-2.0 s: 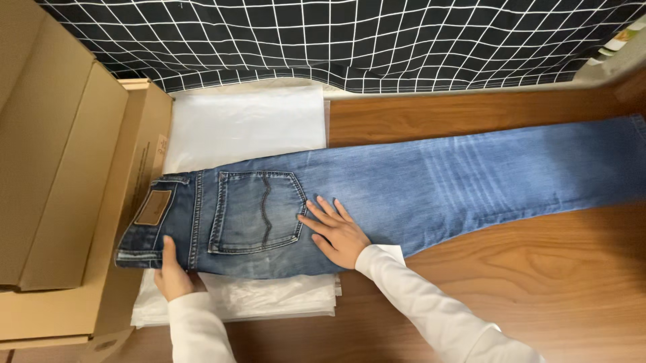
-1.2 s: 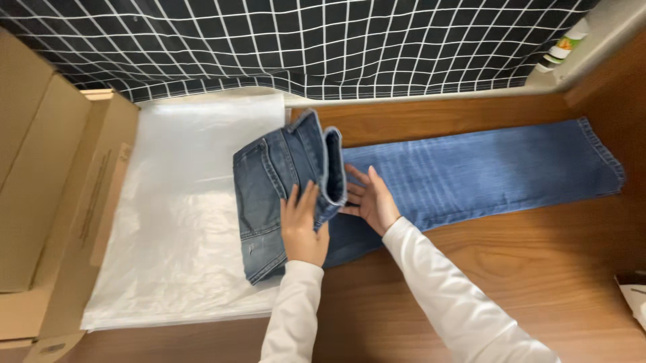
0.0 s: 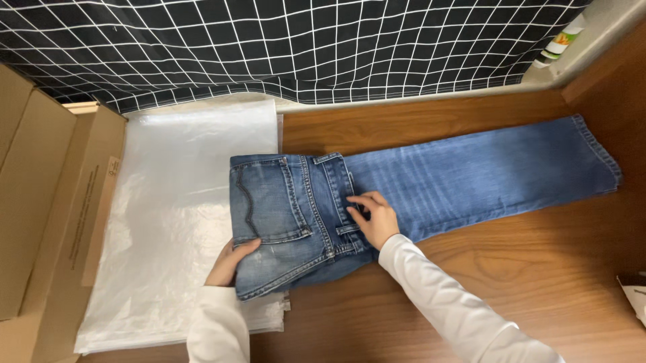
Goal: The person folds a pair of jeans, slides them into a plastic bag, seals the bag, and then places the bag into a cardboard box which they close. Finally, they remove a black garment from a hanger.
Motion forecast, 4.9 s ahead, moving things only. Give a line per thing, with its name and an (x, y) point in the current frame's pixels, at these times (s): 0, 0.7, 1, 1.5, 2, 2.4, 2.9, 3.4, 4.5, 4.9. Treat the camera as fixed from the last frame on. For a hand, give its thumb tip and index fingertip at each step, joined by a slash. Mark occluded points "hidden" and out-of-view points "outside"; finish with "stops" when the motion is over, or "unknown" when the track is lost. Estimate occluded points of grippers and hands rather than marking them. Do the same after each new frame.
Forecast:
blue jeans: (389, 197) (396, 198) (423, 190) (438, 200) (436, 204) (421, 207) (392, 206) (461, 196) (489, 222) (491, 219)
left hand: (268, 246)/(259, 233) (361, 212)/(346, 177) (425, 206)/(376, 172) (484, 230)/(438, 194) (407, 208)/(401, 196) (341, 219)/(329, 230) (311, 225)/(315, 194) (507, 236)/(472, 161) (497, 248)/(481, 211) (447, 241)/(425, 213)
right hand: (351, 215)/(350, 204) (337, 223)/(335, 213) (399, 173)/(390, 172) (447, 191)/(441, 199) (449, 203)/(457, 176) (429, 207)/(430, 185) (390, 215)/(394, 191) (466, 173)/(453, 191) (535, 204)/(542, 196) (432, 212)/(417, 194)

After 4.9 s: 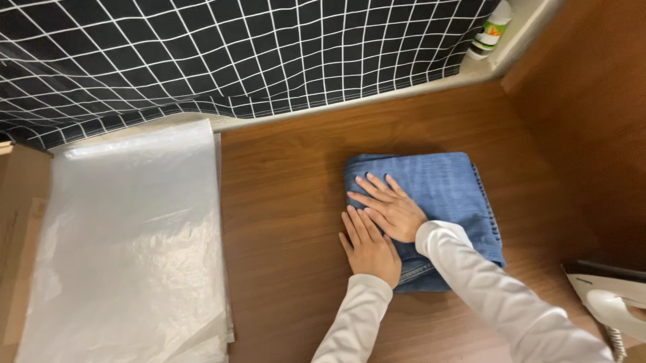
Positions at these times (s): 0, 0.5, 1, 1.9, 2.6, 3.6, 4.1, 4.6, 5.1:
blue jeans: (426, 217) (420, 219) (427, 217) (429, 194) (424, 198) stops
clear plastic zip bag: (129, 242) (129, 242) (129, 242) (129, 242) (129, 242) (172, 251) (228, 238) (231, 233) (234, 231)
left hand: (388, 243)/(362, 217) (389, 245)/(362, 219) (404, 269)/(379, 244) (407, 270)/(385, 227) outside outside outside outside outside
right hand: (367, 216)/(351, 199) (450, 192)/(444, 167) (365, 217)/(347, 198) (415, 231)/(416, 207) (199, 346)/(230, 333) (284, 275)/(293, 299) (298, 302)/(300, 295) outside outside

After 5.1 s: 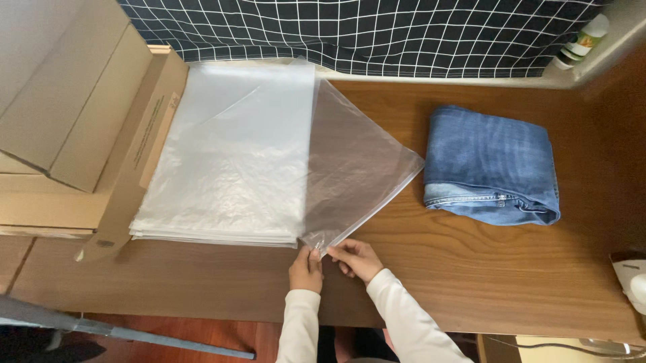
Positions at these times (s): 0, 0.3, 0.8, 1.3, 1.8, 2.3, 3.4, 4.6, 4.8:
blue jeans: (491, 165) (491, 165) (491, 165) (491, 165) (491, 165) (491, 165) (491, 165) (468, 229) (461, 229)
clear plastic zip bag: (313, 159) (309, 159) (298, 161) (296, 161) (297, 160) (304, 157) (322, 149) (338, 148) (340, 149)
left hand: (316, 256)/(315, 268) (301, 259)/(302, 273) (269, 265)/(274, 278) (261, 267)/(269, 281) (266, 265)/(272, 279) (322, 241)/(307, 238) (370, 212)/(372, 198) (381, 210)/(394, 186) (390, 208)/(396, 189)
right hand: (329, 254)/(336, 263) (339, 241)/(344, 248) (364, 218)/(369, 224) (387, 204)/(392, 208) (396, 191)/(390, 193) (368, 192)/(372, 201) (452, 121)/(444, 125) (454, 185)/(450, 178) (443, 181)/(421, 161)

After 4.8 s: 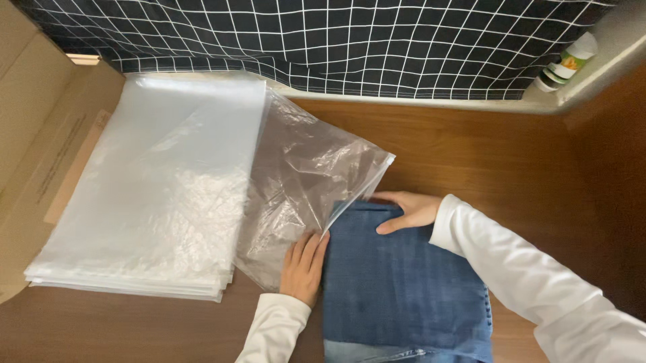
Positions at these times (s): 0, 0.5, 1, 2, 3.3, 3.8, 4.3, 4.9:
blue jeans: (406, 287) (395, 269) (391, 263) (390, 254) (384, 255) (374, 250) (393, 246) (391, 245)
left hand: (320, 262)/(327, 240) (290, 293)/(308, 260) (296, 297)/(261, 273) (301, 275)/(301, 276) (297, 281)/(312, 271) (329, 284)/(330, 280) (346, 253)/(330, 217) (367, 240)/(367, 212)
right hand: (379, 236)/(364, 203) (389, 210)/(379, 201) (389, 203)/(384, 195) (401, 195)/(391, 192) (395, 194)/(391, 193) (386, 182)/(391, 181) (456, 222)/(480, 216) (445, 282)/(466, 267)

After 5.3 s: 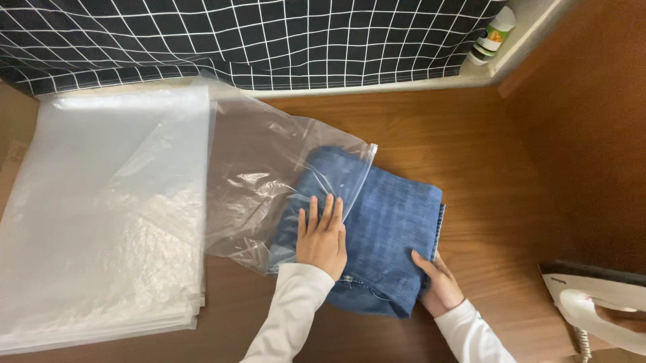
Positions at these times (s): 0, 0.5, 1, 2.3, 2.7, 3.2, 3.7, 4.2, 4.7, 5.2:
blue jeans: (361, 230) (352, 217) (342, 221) (300, 196) (299, 190) (263, 181) (250, 180) (201, 156) (191, 146) (187, 147)
clear plastic zip bag: (247, 176) (244, 170) (240, 177) (240, 174) (245, 174) (243, 176) (246, 175) (239, 165) (232, 165) (237, 171)
left hand: (341, 233)/(340, 205) (299, 237)/(279, 214) (265, 256)/(266, 267) (314, 263)/(248, 254) (327, 210)/(319, 188) (325, 223)/(323, 194) (314, 232)/(316, 194) (315, 231)/(316, 194) (328, 224)/(311, 194) (248, 270)/(230, 267)
right hand: (414, 259)/(413, 243) (405, 241)/(392, 234) (393, 248)/(383, 238) (341, 229)/(336, 223) (337, 220)/(336, 214) (318, 213)/(317, 204) (310, 201)/(305, 196) (255, 178)/(285, 166) (250, 172)/(264, 167) (371, 138)/(368, 144)

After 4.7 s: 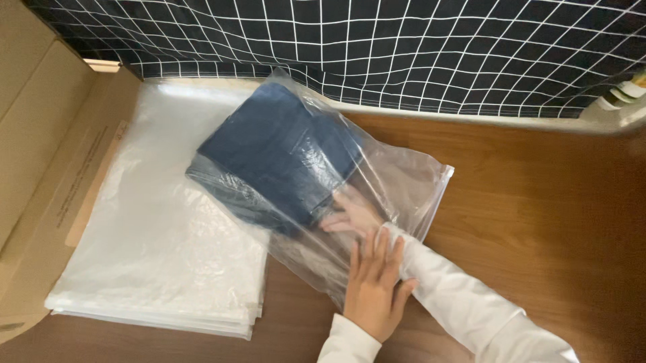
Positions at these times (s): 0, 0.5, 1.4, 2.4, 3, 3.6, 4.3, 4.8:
blue jeans: (278, 158) (274, 158) (284, 190) (285, 214) (290, 214) stops
clear plastic zip bag: (315, 187) (316, 191) (302, 233) (301, 260) stops
left hand: (416, 285)/(402, 246) (310, 298)/(291, 287) (232, 315)/(241, 321) outside (432, 341)/(423, 338) (423, 350)/(426, 360) (350, 359)/(353, 362) outside
right hand: (331, 198)/(342, 189) (471, 185)/(463, 188) (439, 292)/(439, 295) (428, 352)/(431, 360) (433, 341)/(429, 347) (431, 339)/(430, 351) (433, 340)/(434, 354) (437, 345)/(445, 361)

